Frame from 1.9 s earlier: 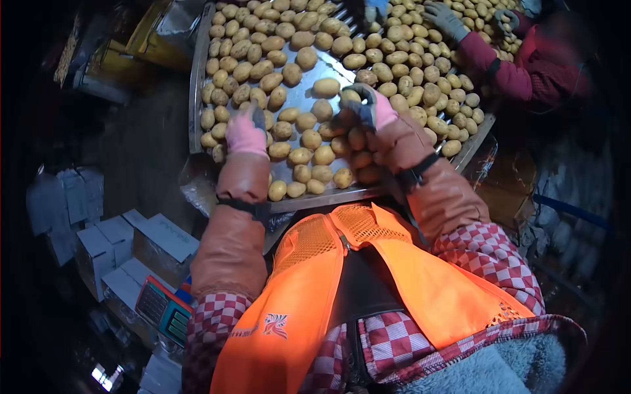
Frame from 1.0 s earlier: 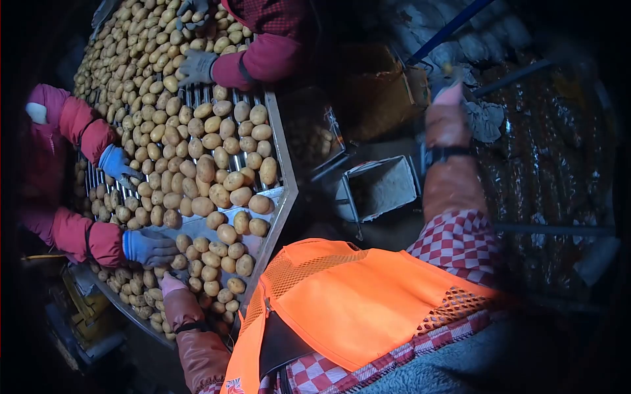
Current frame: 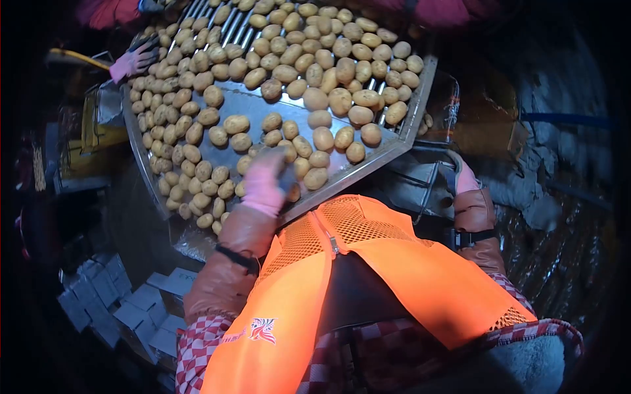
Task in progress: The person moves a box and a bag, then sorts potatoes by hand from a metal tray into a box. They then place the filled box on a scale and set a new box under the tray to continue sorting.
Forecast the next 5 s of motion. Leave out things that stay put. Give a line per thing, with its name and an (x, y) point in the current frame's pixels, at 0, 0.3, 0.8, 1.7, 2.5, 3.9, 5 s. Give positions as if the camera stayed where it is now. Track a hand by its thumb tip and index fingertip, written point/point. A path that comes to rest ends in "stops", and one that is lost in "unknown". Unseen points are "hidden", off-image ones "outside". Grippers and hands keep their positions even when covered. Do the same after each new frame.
left hand: (291, 170)/(288, 149) (245, 171)/(233, 152) (246, 198)/(245, 186) (220, 156)/(208, 145) (222, 169)/(220, 149) (262, 148)/(250, 126) (243, 191)/(229, 176)
right hand: (435, 165)/(439, 151) (363, 125)/(373, 91) (298, 130)/(291, 98) (280, 165)/(273, 147) (258, 99)/(255, 83) (374, 126)/(371, 110) (295, 87)/(292, 74)

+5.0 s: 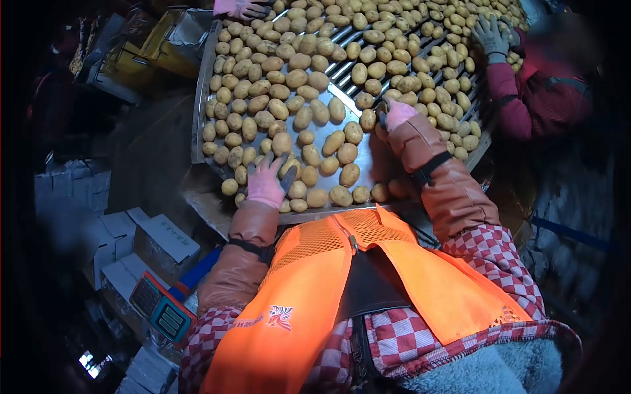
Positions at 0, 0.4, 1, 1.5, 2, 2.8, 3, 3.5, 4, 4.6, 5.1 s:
handful of yellow potatoes: hidden (363, 119) (376, 124) (380, 161) (415, 190) hidden hidden hidden hidden hidden hidden
handful of yellow potatoes: hidden hidden hidden hidden hidden (336, 157) (384, 173) (387, 164) (376, 174) (363, 188) (367, 173)
left hand: (293, 174)/(287, 155) (289, 118)/(287, 105) (311, 103)/(307, 93) (326, 135)/(318, 122) (302, 153)/(304, 142) (345, 163)/(344, 149) (368, 156)/(365, 141) (303, 198)/(291, 193) (260, 178)/(257, 174) (288, 200)/(285, 198) (352, 189)/(347, 171)
right hand: (382, 112)/(384, 100) (380, 124)/(373, 106) (385, 108)/(361, 110) (400, 133)/(364, 133) (432, 172)/(408, 169) (413, 175)/(398, 166) (401, 158)/(379, 159) (405, 150)/(392, 142) (364, 200)/(365, 197) (367, 179)/(351, 181) (387, 161)/(360, 165)

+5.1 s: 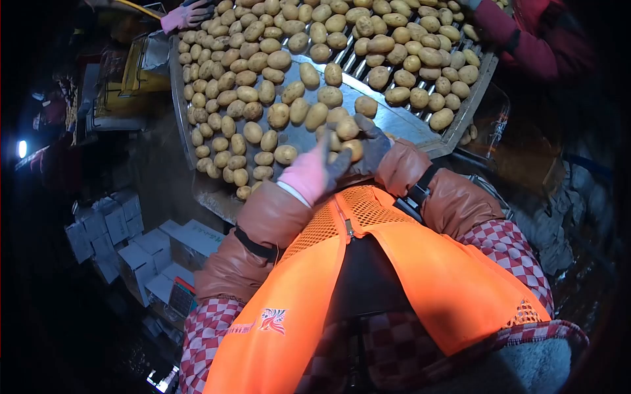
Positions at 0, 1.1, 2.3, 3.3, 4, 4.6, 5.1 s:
handful of yellow potatoes: (344, 135) (495, 132) hidden hidden hidden hidden hidden
left hand: (330, 157)/(324, 139) (345, 131)/(344, 104) (261, 113)/(251, 94) (213, 114)/(206, 99) (258, 138)/(249, 124) (286, 137)/(280, 116) (331, 131)/(325, 107)
right hand: (363, 117)/(334, 129) (486, 132)/(490, 125) (325, 64)/(323, 47) (278, 139)/(260, 120) (372, 95)/(386, 63) (347, 65)/(342, 46) (343, 73)/(342, 77)

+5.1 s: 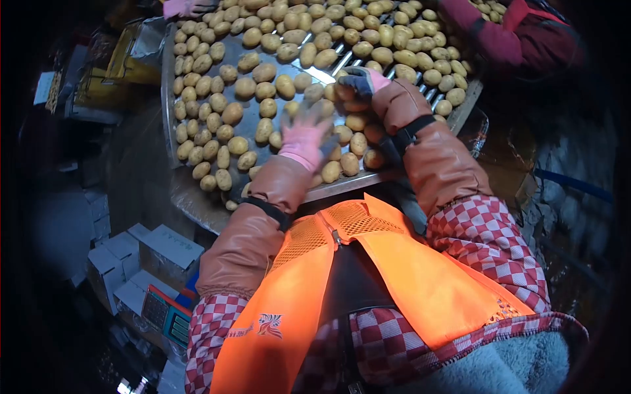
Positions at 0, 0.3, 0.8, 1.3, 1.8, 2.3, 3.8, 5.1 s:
large oval potato: (343, 92) (396, 110) hidden hidden hidden hidden hidden hidden
left hand: (328, 138)/(324, 115) (283, 146)/(278, 122) (277, 148)/(275, 139) (316, 122)/(319, 116) (285, 128)/(285, 115) (275, 157)/(271, 134) (253, 123)/(253, 107) (244, 137)/(240, 117)
right hand: (346, 83)/(344, 87) (416, 95)/(384, 95) (434, 132)/(424, 130) (341, 150)/(346, 122) (427, 179)/(423, 172) (392, 139)/(397, 114) (315, 99)/(310, 84) (335, 96)/(306, 111)

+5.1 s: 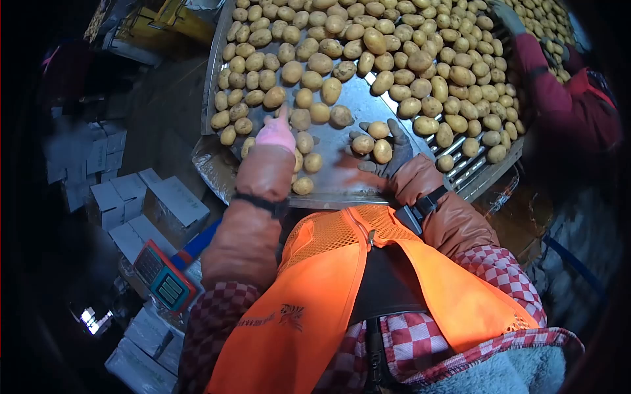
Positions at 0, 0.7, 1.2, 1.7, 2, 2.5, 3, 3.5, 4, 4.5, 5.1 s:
handful of round potatoes: (374, 143) (387, 154) (474, 252) hidden hidden hidden hidden hidden hidden hidden hidden
pair of yellow potatoes: hidden (355, 146) (462, 245) hidden hidden hidden hidden hidden hidden hidden hidden
yellow potato: hidden hidden hidden hidden hidden hidden (363, 116) (367, 129) hidden hidden hidden
left hand: (286, 127)/(288, 106) (360, 162)/(358, 120) (457, 256)/(478, 231) (385, 128)/(393, 95) (324, 157)/(321, 134) (300, 148)/(301, 130) (338, 75)/(337, 55) (250, 89)/(256, 73) (334, 78)/(330, 63) (290, 157)/(288, 136) (264, 153)/(264, 129)
right hand: (391, 119)/(357, 124) (404, 137)/(379, 134) (482, 245)/(470, 235) (479, 202)/(484, 192) (426, 121)/(446, 102) (359, 63)/(372, 42) (360, 127)/(355, 104) (366, 142)/(362, 120) (390, 93)/(374, 89) (447, 104)/(461, 77) (436, 152)/(442, 127)

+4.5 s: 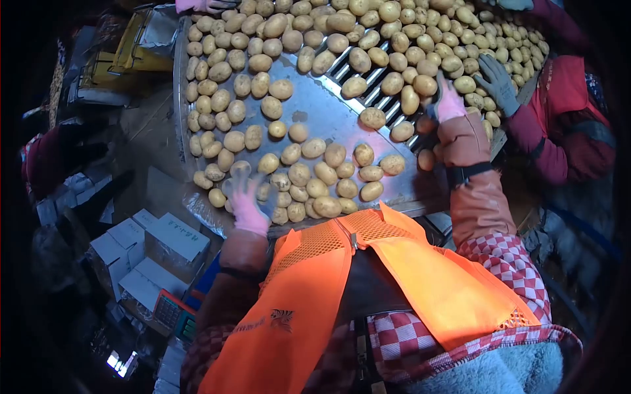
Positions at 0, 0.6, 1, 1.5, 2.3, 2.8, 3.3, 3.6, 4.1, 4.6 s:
handful of yellow potatoes: hidden hidden hidden (390, 192) (433, 191) hidden hidden hidden hidden hidden
left hand: (277, 192)/(270, 173) (250, 191)/(245, 168) (285, 132)/(284, 114) (366, 175)/(365, 152) (413, 146)/(409, 122) (351, 139)/(340, 109) (273, 201)/(259, 183) (303, 186)/(307, 164) (257, 100)/(240, 89) (298, 189)/(295, 168)
right hand: (424, 105)/(435, 73) (420, 158)/(423, 131) (357, 191)/(349, 167) (395, 186)/(383, 163) (463, 180)/(432, 172) (462, 188)/(468, 171) (386, 119)/(393, 87) (390, 132)/(391, 109) (428, 167)/(428, 154) (456, 200)/(448, 195)

